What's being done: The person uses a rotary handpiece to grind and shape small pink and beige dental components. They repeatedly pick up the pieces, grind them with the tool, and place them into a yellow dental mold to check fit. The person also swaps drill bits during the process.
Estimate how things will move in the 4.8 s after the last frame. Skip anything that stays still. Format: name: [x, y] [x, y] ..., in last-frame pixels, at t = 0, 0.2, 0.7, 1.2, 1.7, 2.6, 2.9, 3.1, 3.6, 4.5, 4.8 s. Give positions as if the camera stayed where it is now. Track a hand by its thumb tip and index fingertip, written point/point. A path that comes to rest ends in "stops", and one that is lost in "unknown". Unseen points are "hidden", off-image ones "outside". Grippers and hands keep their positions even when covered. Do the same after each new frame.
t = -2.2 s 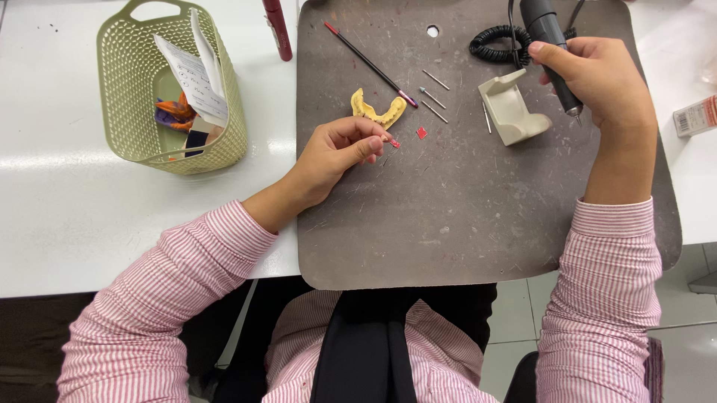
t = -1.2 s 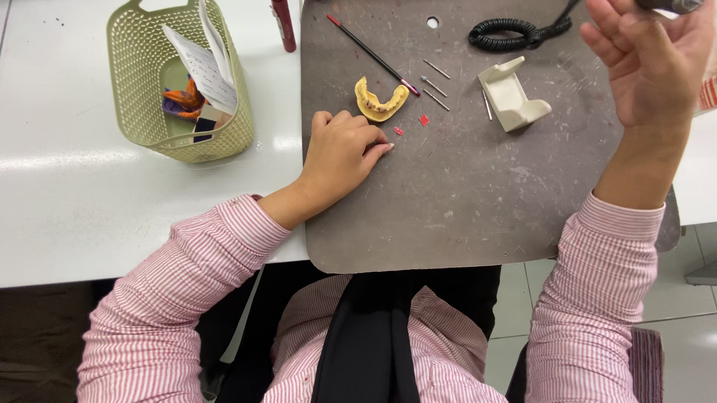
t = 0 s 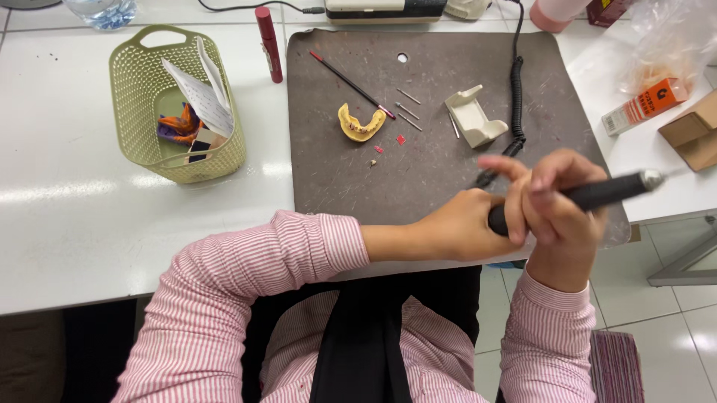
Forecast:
black rotary handpiece: [577, 199] [547, 176] [495, 195] [486, 197] [472, 180] [476, 183] [476, 183] [476, 185] [462, 178] [453, 177] [453, 179]
thin metal drill bit: [676, 172] [632, 130] [654, 68] [438, 61] stops
thin metal drill bit: [410, 122] [410, 122] [410, 122] [410, 122] [410, 122] [400, 108] [439, 109] stops
thin metal drill bit: [454, 125] [454, 125] [454, 125] [454, 125] [454, 125] [454, 125] [454, 125] [452, 113] [459, 103] [484, 73] [485, 77]
left hand: [518, 244]/[510, 235] [510, 217]/[500, 210] [479, 243]/[463, 243] [474, 251]/[454, 250] [468, 237]/[451, 243] [468, 238]/[445, 241] [467, 241]/[446, 242] [467, 242]/[447, 242] [461, 216]/[449, 224] stops
right hand: [538, 190]/[536, 193] [524, 141]/[517, 149] [679, 60]/[660, 62] [490, 5]/[493, 2] [443, 54]/[441, 52] [415, 119]/[415, 112] [454, 115]/[467, 121] [463, 128]/[468, 132] [469, 90]/[480, 82] [493, 90]/[495, 56] [496, 95]/[496, 60]

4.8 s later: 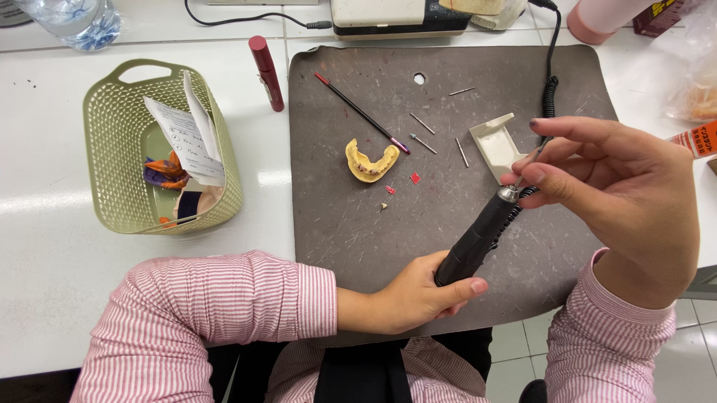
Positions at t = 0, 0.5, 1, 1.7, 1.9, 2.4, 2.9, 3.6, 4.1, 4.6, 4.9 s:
black rotary handpiece: [476, 238] [477, 238] [477, 236] [504, 270] [480, 237] [466, 237] [462, 221] [458, 212] [489, 238] [586, 262] [686, 254]
thin metal drill bit: [532, 161] [526, 167] [512, 180] [571, 229] [531, 172] [515, 174] [504, 156] [495, 144] [550, 213] [609, 285] [646, 331]
left hand: [482, 285]/[468, 288] [483, 285]/[467, 287] [483, 287]/[465, 289] [479, 333]/[462, 330] [469, 302]/[459, 305] [456, 300]/[446, 300] [457, 286]/[449, 286] [458, 279]/[447, 282] [465, 297]/[446, 297] [380, 209]/[380, 201] [380, 217]/[380, 206]
right hand: [539, 168]/[541, 126] [543, 163]/[534, 132] [535, 173]/[512, 152] [561, 325]/[482, 272] [656, 114]/[535, 60] [529, 10]/[528, 6] [525, 17]/[527, 5] [537, 1]/outside [494, 250]/[455, 218] [580, 271]/[578, 250] [673, 234]/[635, 252]

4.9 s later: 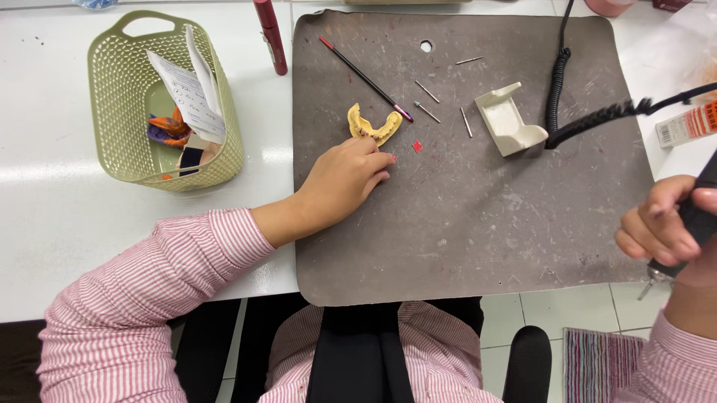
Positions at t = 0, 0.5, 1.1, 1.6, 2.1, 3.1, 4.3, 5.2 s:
black rotary handpiece: [695, 218] [590, 277] [494, 304] [474, 308] [469, 310] [476, 308] [476, 308] [485, 305]
small beige tooth piece: [395, 179] [408, 198] [425, 223] [428, 231] [429, 232] [427, 230] [429, 223] [428, 224]
thin metal drill bit: [646, 291] [474, 208] [450, 231] [436, 238] [434, 237] [433, 236] [433, 237] [443, 238]
left hand: [386, 179]/[386, 168] [413, 189]/[426, 185] [418, 225]/[431, 219] [419, 234]/[432, 229] [420, 236]/[433, 231] [418, 235]/[431, 228] [420, 227]/[430, 215] [420, 227]/[426, 218]
right hand: [683, 198]/[642, 217] [506, 241]/[530, 223] [443, 256]/[477, 252] [426, 260]/[458, 259] [425, 257]/[454, 257] [426, 255]/[455, 254] [427, 260]/[458, 257] [434, 263]/[464, 256]

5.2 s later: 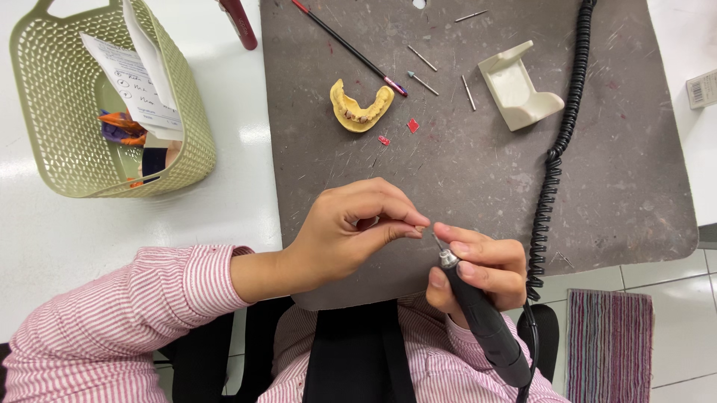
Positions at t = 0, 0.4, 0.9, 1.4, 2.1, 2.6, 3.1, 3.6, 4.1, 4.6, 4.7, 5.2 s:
thin metal drill bit: [438, 242] [426, 238] [426, 238] [425, 238] [426, 236] [426, 236] [426, 236] [427, 234] [427, 232] [422, 235] stops

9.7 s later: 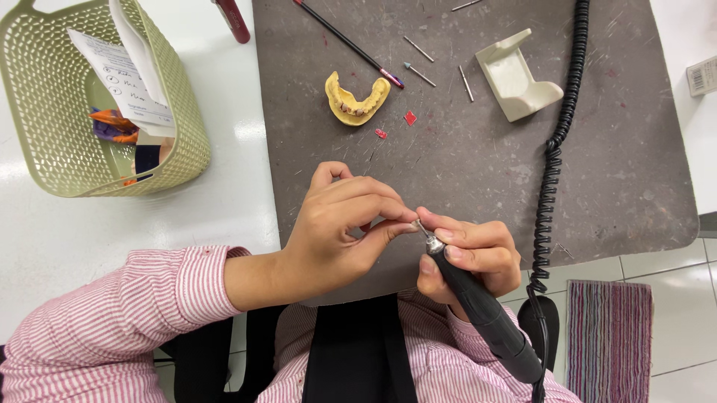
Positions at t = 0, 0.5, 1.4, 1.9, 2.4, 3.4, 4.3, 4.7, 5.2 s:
black rotary handpiece: [484, 310] [485, 309] [483, 310] [487, 308] [525, 280] [523, 62] stops
small beige tooth piece: [416, 223] [415, 220] [414, 218] [414, 217] [414, 224] [375, 172] hidden hidden [350, 147]
thin metal drill bit: [422, 229] [421, 229] [419, 227] [420, 227] [461, 203] [563, 149] [563, 149] [563, 149] hidden
left hand: [412, 228]/[405, 220] [411, 227]/[406, 220] [405, 219]/[402, 217] [407, 225]/[404, 217] [410, 231]/[405, 223] [371, 184]/[368, 174] [351, 150]/[350, 142] [353, 149]/[351, 143] [326, 130]/[330, 93]
right hand: [422, 255]/[453, 247] [423, 254]/[452, 246] [418, 251]/[448, 245] [421, 252]/[452, 244] [480, 233]/[492, 221] outside outside outside [365, 136]/[363, 115]

